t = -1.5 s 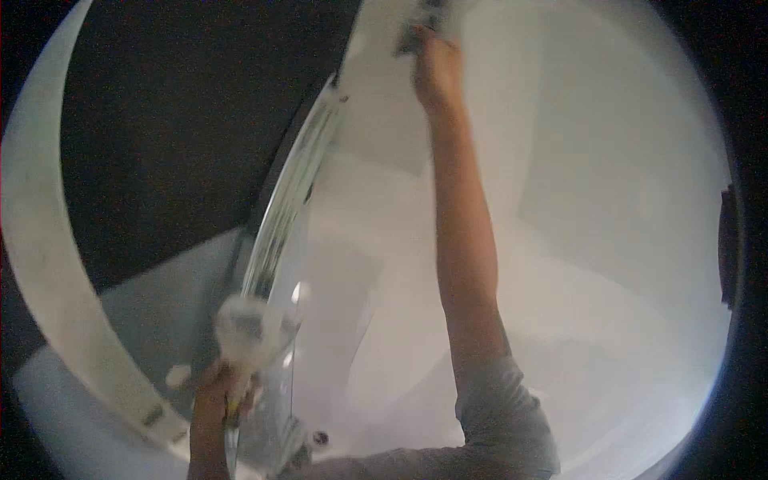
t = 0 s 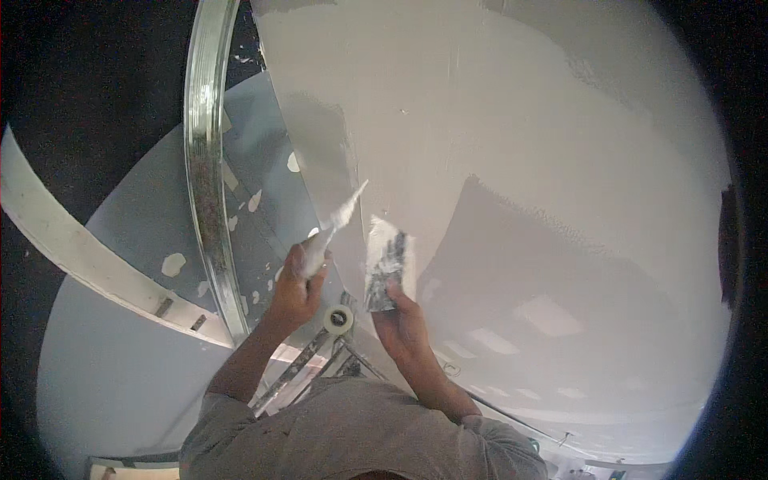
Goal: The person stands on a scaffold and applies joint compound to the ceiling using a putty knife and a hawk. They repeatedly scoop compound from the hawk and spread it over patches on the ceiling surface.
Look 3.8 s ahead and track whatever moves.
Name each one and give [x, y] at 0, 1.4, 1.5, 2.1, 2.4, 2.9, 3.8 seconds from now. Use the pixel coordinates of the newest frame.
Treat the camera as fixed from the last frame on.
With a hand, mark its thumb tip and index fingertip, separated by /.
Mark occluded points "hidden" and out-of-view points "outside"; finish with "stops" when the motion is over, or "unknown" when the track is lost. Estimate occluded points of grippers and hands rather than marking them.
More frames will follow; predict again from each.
putty knife with yellow and black handle: [324, 238] [352, 331] [352, 330] [299, 310] [317, 305] [288, 269] [301, 268]
rectangular metal skimming blade: [390, 264] [404, 332] [405, 332] [408, 292] [414, 276] [413, 286] [399, 285]
left hand: [319, 270]/[317, 244] [341, 353]/[353, 343] [342, 355]/[353, 343] [294, 341]/[300, 327] [306, 330]/[315, 321] [282, 298]/[288, 285] [294, 297]/[305, 288]
right hand: [390, 282]/[383, 270] [414, 339]/[405, 325] [414, 340]/[405, 326] [411, 310]/[410, 298] [420, 294]/[419, 282] [421, 298]/[421, 286] [400, 303]/[418, 275]

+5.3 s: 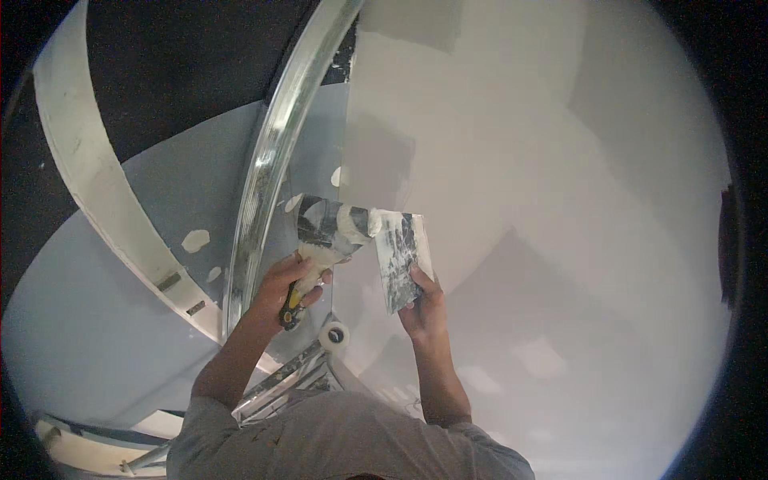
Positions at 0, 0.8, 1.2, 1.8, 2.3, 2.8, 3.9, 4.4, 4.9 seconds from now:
putty knife with yellow and black handle: [322, 242] [286, 251] [285, 249] [272, 242] [282, 246] [275, 248] [325, 227] [312, 214] [330, 272]
rectangular metal skimming blade: [403, 258] [537, 9] hidden hidden hidden hidden [399, 239] [374, 272] [357, 282]
left hand: [308, 260]/[323, 255] [253, 273]/[273, 273] [255, 274]/[269, 274] [238, 266]/[252, 265] [243, 267]/[255, 262] [244, 256]/[261, 256] [300, 235]/[315, 241] [301, 246]/[307, 230] [314, 284]/[330, 254]
right hand: [415, 270]/[404, 253] [535, 17]/[567, 12] unknown

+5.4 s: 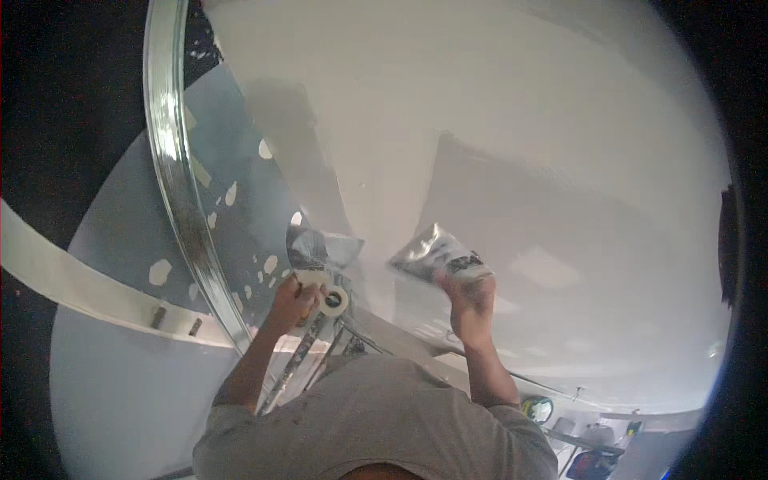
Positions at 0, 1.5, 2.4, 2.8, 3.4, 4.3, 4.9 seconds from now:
putty knife with yellow and black handle: [318, 257] [329, 269] [312, 210] [322, 210] [330, 223] [333, 227] [313, 219]
rectangular metal skimming blade: [437, 257] [408, 287] hidden hidden hidden hidden hidden
left hand: [316, 289]/[320, 276] [317, 291]/[327, 289] [302, 234]/[316, 228] [305, 234]/[318, 226] [310, 240]/[323, 244] [310, 244]/[325, 244] [297, 234]/[306, 247]
right hand: [432, 283]/[431, 262] [415, 301]/[412, 287] unknown

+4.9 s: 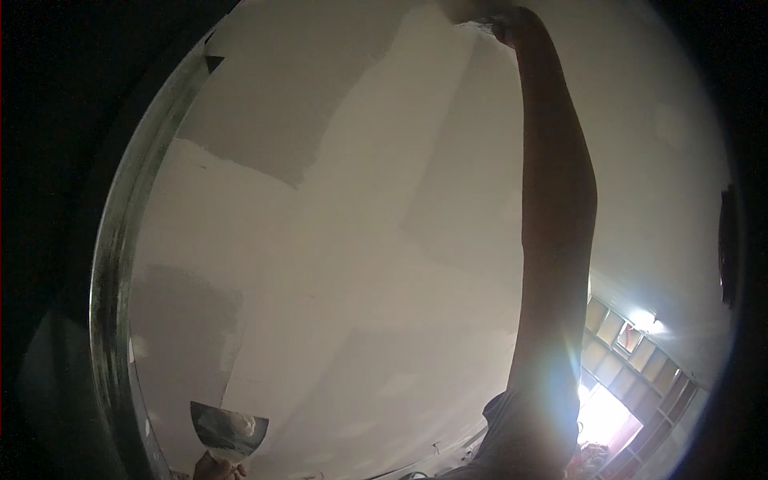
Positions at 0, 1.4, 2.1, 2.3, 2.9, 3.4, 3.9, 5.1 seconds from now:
putty knife with yellow and black handle: [228, 437] [238, 413] [272, 386] [261, 392] [247, 400] stops
rectangular metal skimming blade: [482, 19] [352, 318] [378, 257] [436, 90] outside outside outside outside
left hand: [225, 457]/[237, 465] [243, 444]/[247, 426] [284, 429]/[270, 405] [267, 429]/[260, 409] [251, 432]/[251, 422] [255, 427]/[270, 436] [252, 425]/[266, 431] [250, 422]/[260, 430]
right hand: [509, 6]/[500, 8] [350, 359]/[329, 360] [365, 295]/[337, 293] [404, 134]/[378, 102] outside outside outside outside

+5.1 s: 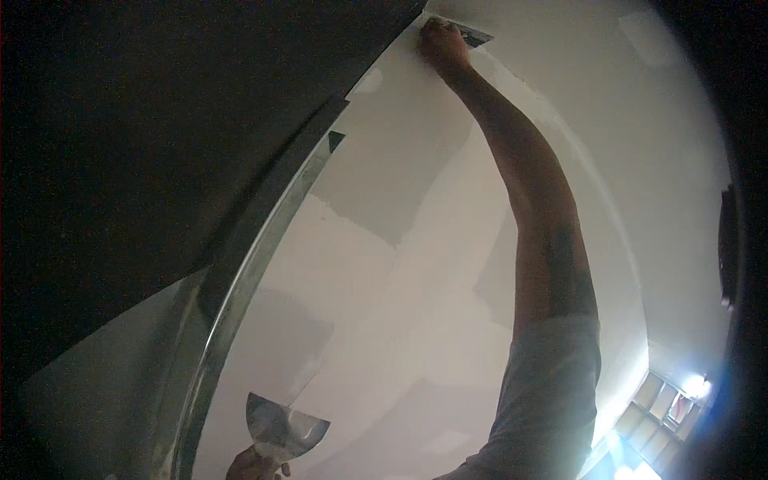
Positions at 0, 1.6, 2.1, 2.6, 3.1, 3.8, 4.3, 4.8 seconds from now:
putty knife with yellow and black handle: [283, 434] [278, 430] [281, 432] [322, 438] [342, 440] [315, 435] [334, 429] [366, 439]
rectangular metal skimming blade: [461, 35] [529, 96] [506, 80] [567, 145] [594, 188] [513, 85] [558, 130] [625, 220]
left hand: [272, 453]/[279, 464] [262, 450]/[270, 456] [271, 454]/[277, 458] [310, 459]/[314, 458] [332, 459]/[336, 459] [302, 454]/[307, 459] [322, 449]/[325, 450] [351, 458]/[352, 462]
right hand: [437, 41]/[435, 34] [508, 106]/[503, 87] [493, 92]/[491, 78] [551, 152]/[548, 131] [580, 192]/[582, 174] [492, 89]/[494, 80] [546, 136]/[543, 121] [600, 219]/[599, 206]

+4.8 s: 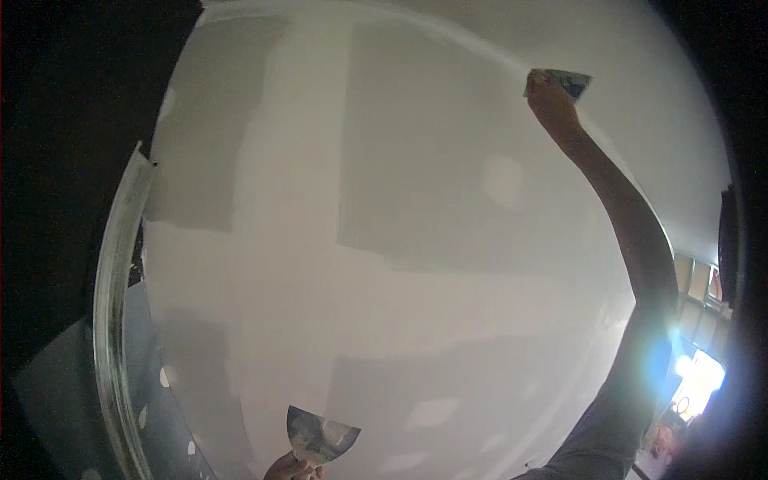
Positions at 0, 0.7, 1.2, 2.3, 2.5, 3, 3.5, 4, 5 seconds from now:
putty knife with yellow and black handle: [318, 439] [380, 433] [385, 436] [405, 470] [406, 454] [443, 449] [519, 433] [537, 429] [539, 399]
rectangular metal skimming blade: [559, 84] [532, 392] [501, 437] outside outside outside [543, 476] [553, 465] [614, 442]
left hand: [303, 463]/[313, 464] [374, 441]/[378, 448] [372, 438]/[374, 448] [383, 466]/[385, 475] [385, 456]/[390, 464] [427, 456]/[430, 461] [509, 440]/[510, 446] [531, 435]/[527, 441] [537, 398]/[534, 407]
right hand: [526, 96]/[517, 81] [547, 389]/[544, 383] [512, 437]/[511, 433] outside outside outside [549, 472]/[552, 468] [559, 461]/[559, 458] [616, 441]/[617, 437]

